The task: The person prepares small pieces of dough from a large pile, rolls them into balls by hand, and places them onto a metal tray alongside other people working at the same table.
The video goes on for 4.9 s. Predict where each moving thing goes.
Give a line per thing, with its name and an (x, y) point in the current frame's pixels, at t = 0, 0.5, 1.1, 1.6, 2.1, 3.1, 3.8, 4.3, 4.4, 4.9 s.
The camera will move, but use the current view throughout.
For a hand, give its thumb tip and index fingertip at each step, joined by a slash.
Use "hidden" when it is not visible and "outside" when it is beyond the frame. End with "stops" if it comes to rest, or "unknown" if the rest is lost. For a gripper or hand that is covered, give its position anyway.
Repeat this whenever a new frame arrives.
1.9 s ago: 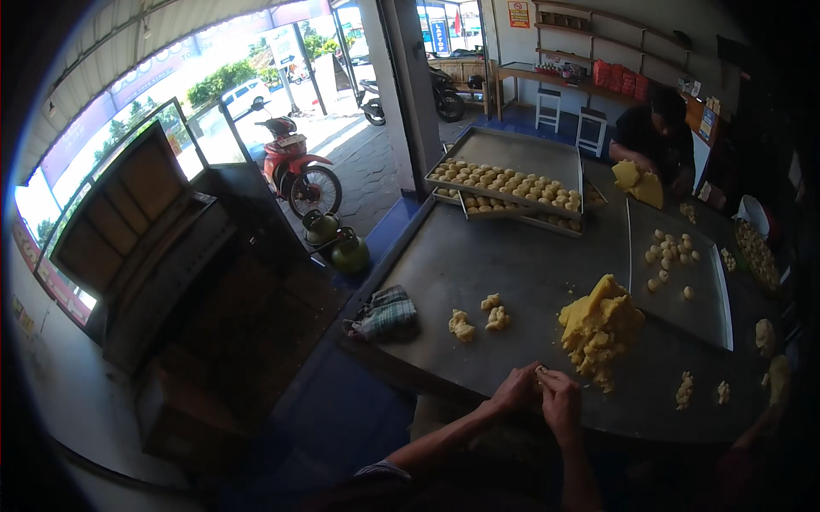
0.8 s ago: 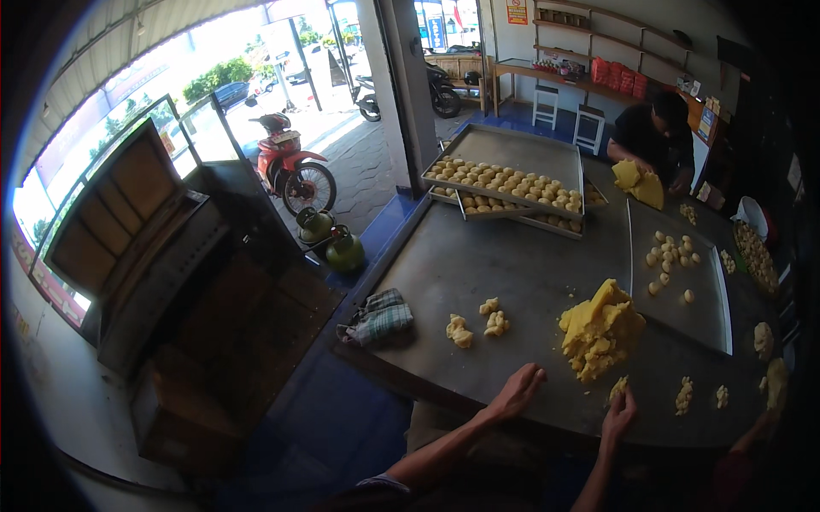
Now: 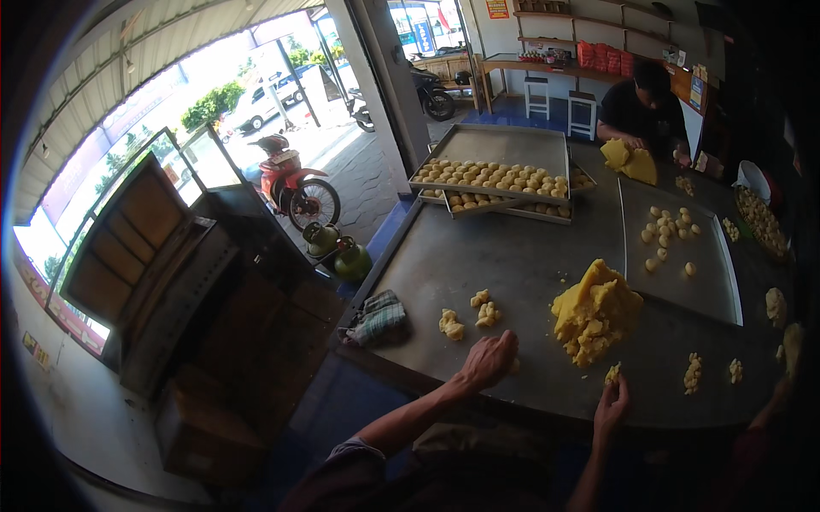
left hand: (515, 346)/(511, 343) (518, 363)/(518, 351) (481, 326)/(481, 306) (447, 333)/(443, 323) (439, 316)/(438, 318) (478, 364)/(484, 348) (524, 341)/(522, 322) (511, 334)/(509, 320) (504, 347)/(502, 332) (512, 346)/(512, 342)
right hand: (611, 384)/(618, 374) (610, 380)/(617, 371) (596, 380)/(607, 365) (597, 382)/(607, 367) (604, 385)/(610, 369) (614, 376)/(618, 361) (620, 385)/(622, 368) (612, 381)/(612, 372) (624, 378)/(626, 366) (620, 401)/(623, 382)

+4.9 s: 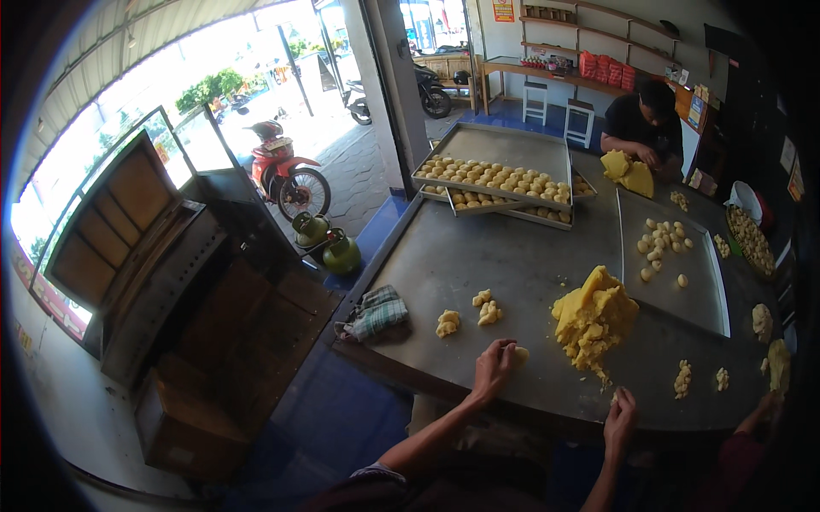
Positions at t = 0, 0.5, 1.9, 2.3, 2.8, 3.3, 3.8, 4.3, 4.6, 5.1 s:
filled dough ball: (519, 355) (557, 369) (540, 369) (540, 375) (547, 375) (536, 368) (525, 360) (509, 363) (510, 369) (563, 317)
left hand: (513, 347)/(512, 342) (549, 366)/(549, 363) (547, 379)/(543, 364) (555, 387)/(546, 373) (544, 388)/(543, 376) (537, 367)/(534, 377) (523, 352)/(529, 362) (511, 357)/(510, 355) (528, 328)/(521, 325) (541, 333)/(553, 305)
right hand: (613, 405)/(617, 387) (559, 377)/(561, 366) (602, 376)/(607, 360) (605, 384)/(607, 373) (541, 383)/(549, 361) (587, 346)/(608, 328) (589, 386)/(597, 372) (591, 380)/(599, 359) (604, 363)/(614, 338) (587, 372)/(600, 350)

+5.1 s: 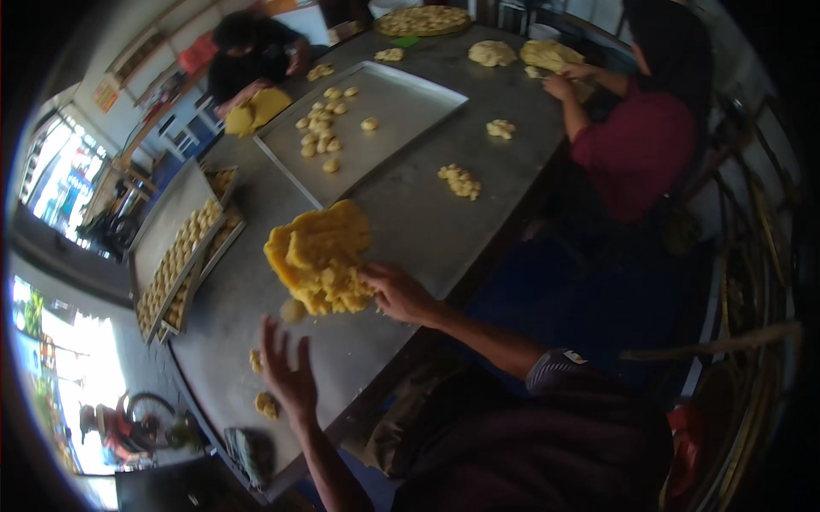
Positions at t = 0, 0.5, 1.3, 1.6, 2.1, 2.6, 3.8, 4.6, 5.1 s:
left hand: (300, 341)/(275, 319) (265, 408)/(255, 402) (278, 413)/(265, 411) (274, 417)/(264, 417) (271, 429)/(271, 424) (276, 423)/(280, 427) (250, 398)/(247, 395) (287, 413)/(276, 393) (300, 356)/(291, 357)
right hand: (376, 293)/(360, 272) (387, 296)/(376, 275) (390, 289)/(383, 278) (388, 292)/(388, 286) (392, 293)/(382, 272) (392, 296)/(383, 274) (376, 289)/(368, 262) (399, 290)/(385, 276) (401, 273)/(394, 268)

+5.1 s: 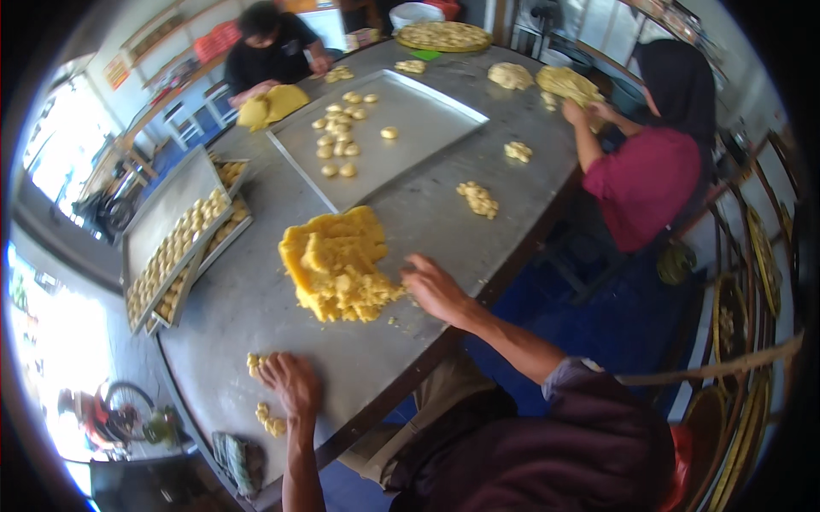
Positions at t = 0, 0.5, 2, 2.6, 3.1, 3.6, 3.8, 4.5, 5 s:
filled dough ball: hidden hidden (377, 314) hidden hidden (354, 346) (351, 352) (343, 372) (334, 365)
left hand: (301, 361)/(292, 361) (310, 355)/(294, 351) (367, 352)/(354, 345) (379, 354)/(366, 349) (342, 348)/(357, 351) (319, 371)/(338, 362) (347, 366)/(342, 363) (293, 349)/(290, 355) (326, 380)/(312, 364)
right hand: (415, 285)/(408, 280) (410, 294)/(400, 289) (366, 359)/(352, 356) (366, 355)/(354, 336) (415, 297)/(397, 277) (418, 302)/(402, 285) (417, 303)/(403, 284) (412, 309)/(400, 288) (408, 316)/(401, 288)

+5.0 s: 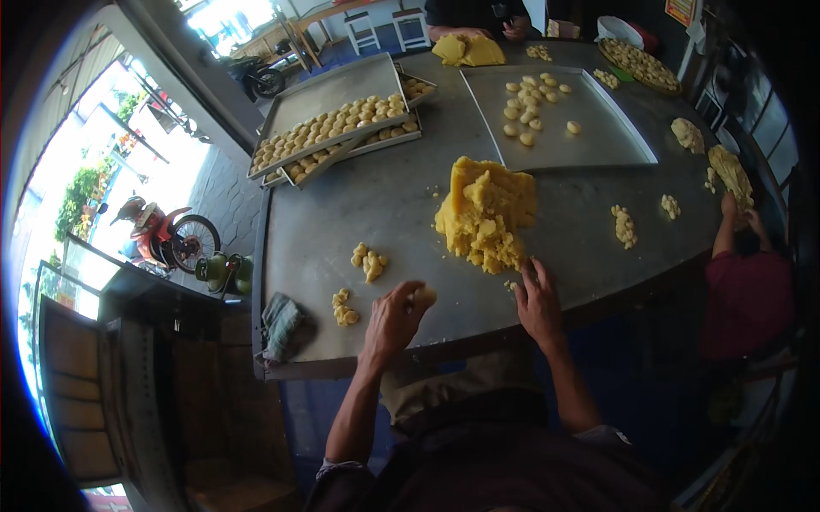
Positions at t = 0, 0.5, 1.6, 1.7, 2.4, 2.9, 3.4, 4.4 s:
filled dough ball: (423, 297) (486, 149) (487, 141) stops
left hand: (423, 301)/(419, 281) (395, 317)/(382, 308) (394, 325)/(389, 322) (394, 324)/(390, 321) (397, 323)/(394, 322) (398, 322)/(395, 320) stops
right hand: (518, 290)/(528, 263) (530, 304)/(539, 274) (552, 271)/(545, 261) (552, 259)/(541, 249) (535, 175)/(532, 174) (535, 201)/(535, 210) (553, 197)/(555, 202) (501, 143)/(492, 133)

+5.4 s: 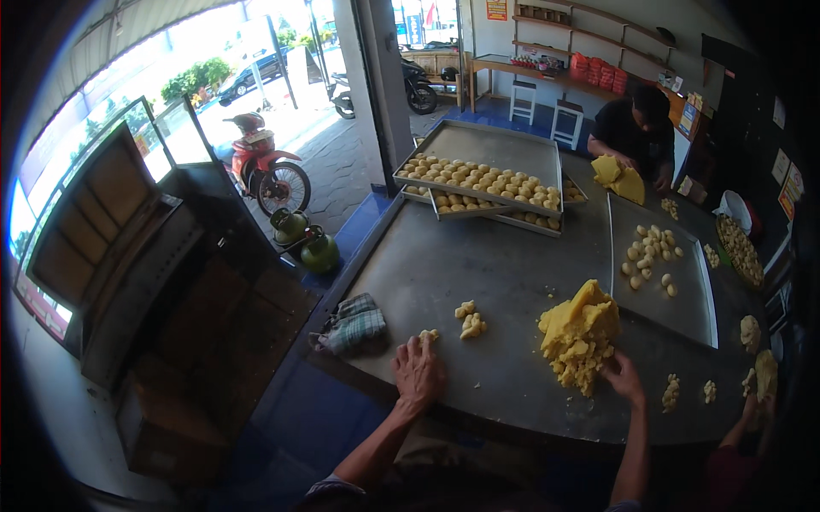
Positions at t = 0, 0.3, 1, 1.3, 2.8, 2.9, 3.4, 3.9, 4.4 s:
cluster of small dough pieces: (428, 338) (435, 337) (452, 335) (458, 349) (449, 343) stops
left hand: (437, 360)/(431, 339) (456, 340)/(451, 324) (460, 332)/(455, 333) (457, 319)/(451, 327) (505, 367)/(502, 352) (514, 359)/(510, 344) (512, 364)/(511, 344) (506, 365)/(502, 350) (489, 378)/(484, 372)
right hand: (602, 367)/(607, 345) (594, 373)/(605, 361) (593, 389)/(603, 375) (593, 389)/(605, 373) (600, 412)/(608, 392) (594, 419)/(601, 396) (585, 401)/(592, 386) (582, 424)/(587, 400) (582, 421)/(588, 401)

